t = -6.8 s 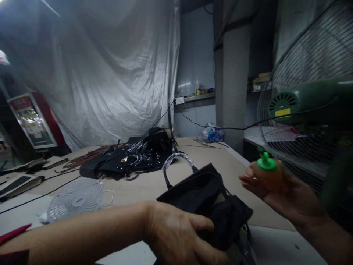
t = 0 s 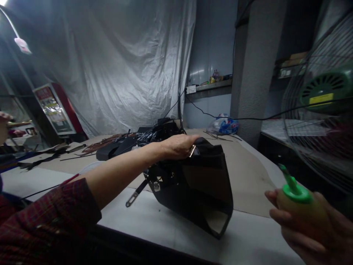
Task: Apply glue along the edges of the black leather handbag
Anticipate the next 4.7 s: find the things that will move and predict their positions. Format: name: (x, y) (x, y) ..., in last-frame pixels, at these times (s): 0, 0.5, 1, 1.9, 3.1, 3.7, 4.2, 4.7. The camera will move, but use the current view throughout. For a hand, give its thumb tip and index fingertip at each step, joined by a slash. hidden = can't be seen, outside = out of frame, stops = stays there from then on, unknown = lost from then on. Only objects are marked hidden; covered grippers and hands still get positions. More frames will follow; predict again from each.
black leather handbag: (188, 185) (195, 232) (198, 252) outside (201, 261) stops
glue bottle with green nozzle: hidden hidden (331, 251) (302, 236) (305, 238) (304, 239) (307, 245) (301, 239)
left hand: (190, 153)/(199, 149) (232, 204)/(222, 196) (227, 213)/(227, 209) (229, 218)/(227, 212) stops

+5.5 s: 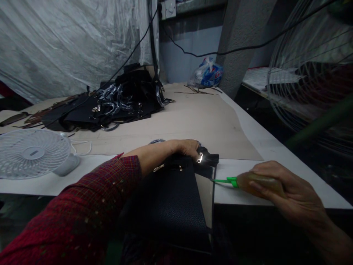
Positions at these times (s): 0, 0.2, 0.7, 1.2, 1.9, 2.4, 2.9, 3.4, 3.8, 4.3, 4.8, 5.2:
black leather handbag: (172, 201) (173, 202) (173, 203) (173, 201) (172, 200) (172, 201) (171, 200) (170, 199) (170, 199) (181, 163) (178, 184) (176, 190)
glue bottle with green nozzle: (258, 184) (261, 200) (266, 213) (269, 185) (264, 202) (271, 224) (275, 237) (274, 236) (285, 240) (302, 213) (278, 210) (266, 219)
left hand: (197, 164)/(197, 160) (197, 164)/(199, 161) (198, 164)/(199, 161) (198, 164)/(199, 162) (198, 164)/(199, 162) (197, 164)/(200, 161) (199, 165)/(200, 162) (198, 164)/(199, 161) (197, 162)/(197, 159) (197, 130)/(202, 126) (206, 148)/(206, 144) (206, 149)/(206, 145)
right hand: (252, 184)/(252, 180) (253, 192)/(252, 186) (259, 205)/(254, 195) (259, 182)/(262, 172) (258, 199)/(256, 191) (263, 219)/(260, 207) (270, 232)/(264, 218) (268, 234)/(265, 220) (276, 241)/(272, 226) (287, 206)/(299, 196) (272, 206)/(276, 198) (260, 214)/(260, 205)

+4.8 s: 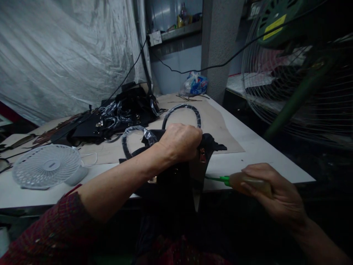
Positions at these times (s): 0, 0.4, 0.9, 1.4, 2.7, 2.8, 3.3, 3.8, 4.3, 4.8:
black leather handbag: (172, 175) (171, 180) (173, 182) (172, 183) (173, 185) (173, 187) (173, 186) (173, 185) (173, 185) (170, 168)
glue bottle with green nozzle: (249, 184) (241, 192) (242, 193) (241, 190) (245, 201) (245, 201) (243, 207) (249, 197) (251, 201) (258, 196)
left hand: (191, 143)/(191, 141) (190, 144)/(191, 142) (196, 145)/(195, 143) (198, 147)/(196, 145) (198, 147)/(197, 144) (199, 148)/(197, 145) (196, 146)/(196, 144) (196, 145)/(196, 144) (197, 145)/(196, 143) (184, 137)/(186, 131)
right hand: (245, 182)/(246, 175) (237, 190)/(235, 183) (236, 189)/(235, 183) (237, 185)/(238, 181) (241, 199)/(240, 191) (241, 200)/(239, 191) (240, 207)/(236, 198) (242, 198)/(242, 188) (242, 196)/(242, 187) (250, 192)/(253, 183)

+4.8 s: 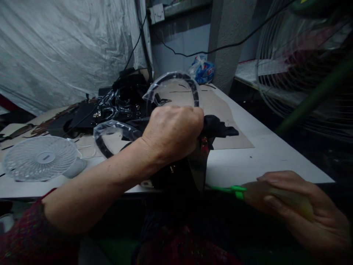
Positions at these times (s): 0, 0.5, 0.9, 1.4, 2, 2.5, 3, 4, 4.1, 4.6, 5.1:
black leather handbag: (174, 166) (183, 171) (172, 178) (172, 186) (173, 190) (173, 191) (173, 192) (174, 193) (173, 194) stops
glue bottle with green nozzle: (274, 199) (287, 189) (271, 189) (250, 177) (251, 182) (252, 186) (251, 183) (251, 183) (249, 176) (250, 184) (250, 189)
left hand: (190, 131)/(193, 124) (181, 148)/(189, 144) (180, 160)/(185, 159) (181, 161)/(184, 161) (181, 164)/(184, 164) (182, 166)/(184, 165) (184, 167)/(183, 166) (183, 169)/(184, 168) stops
right hand: (264, 194)/(269, 185) (274, 184)/(285, 177) (262, 185)/(267, 177) (246, 173)/(249, 168) (246, 177)/(246, 173) (245, 182)/(244, 178) (246, 180)/(245, 177) (242, 175)/(243, 173) (242, 173)/(243, 171) (243, 178)/(243, 177) (245, 183)/(246, 181)

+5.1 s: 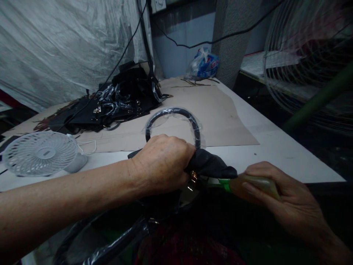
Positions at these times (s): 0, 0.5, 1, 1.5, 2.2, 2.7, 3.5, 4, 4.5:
black leather handbag: (171, 194) (172, 195) (172, 196) (173, 199) (173, 199) (174, 201) (177, 203) stops
glue bottle with green nozzle: (253, 188) (257, 186) (254, 182) (255, 187) (259, 185) (259, 191) (258, 197) (256, 195) (265, 197)
left hand: (182, 168)/(182, 167) (182, 171)/(182, 169) (180, 172)/(181, 170) (182, 174)/(179, 174) (178, 176)/(178, 176) (181, 177)/(179, 177) stops
right hand: (247, 181)/(248, 179) (247, 182)/(248, 176) (247, 181)/(248, 176) (248, 180)/(249, 178) (250, 179)/(253, 177) (253, 185)/(253, 181) (246, 189)/(246, 188) (246, 187)/(246, 184) (253, 189)/(254, 182)

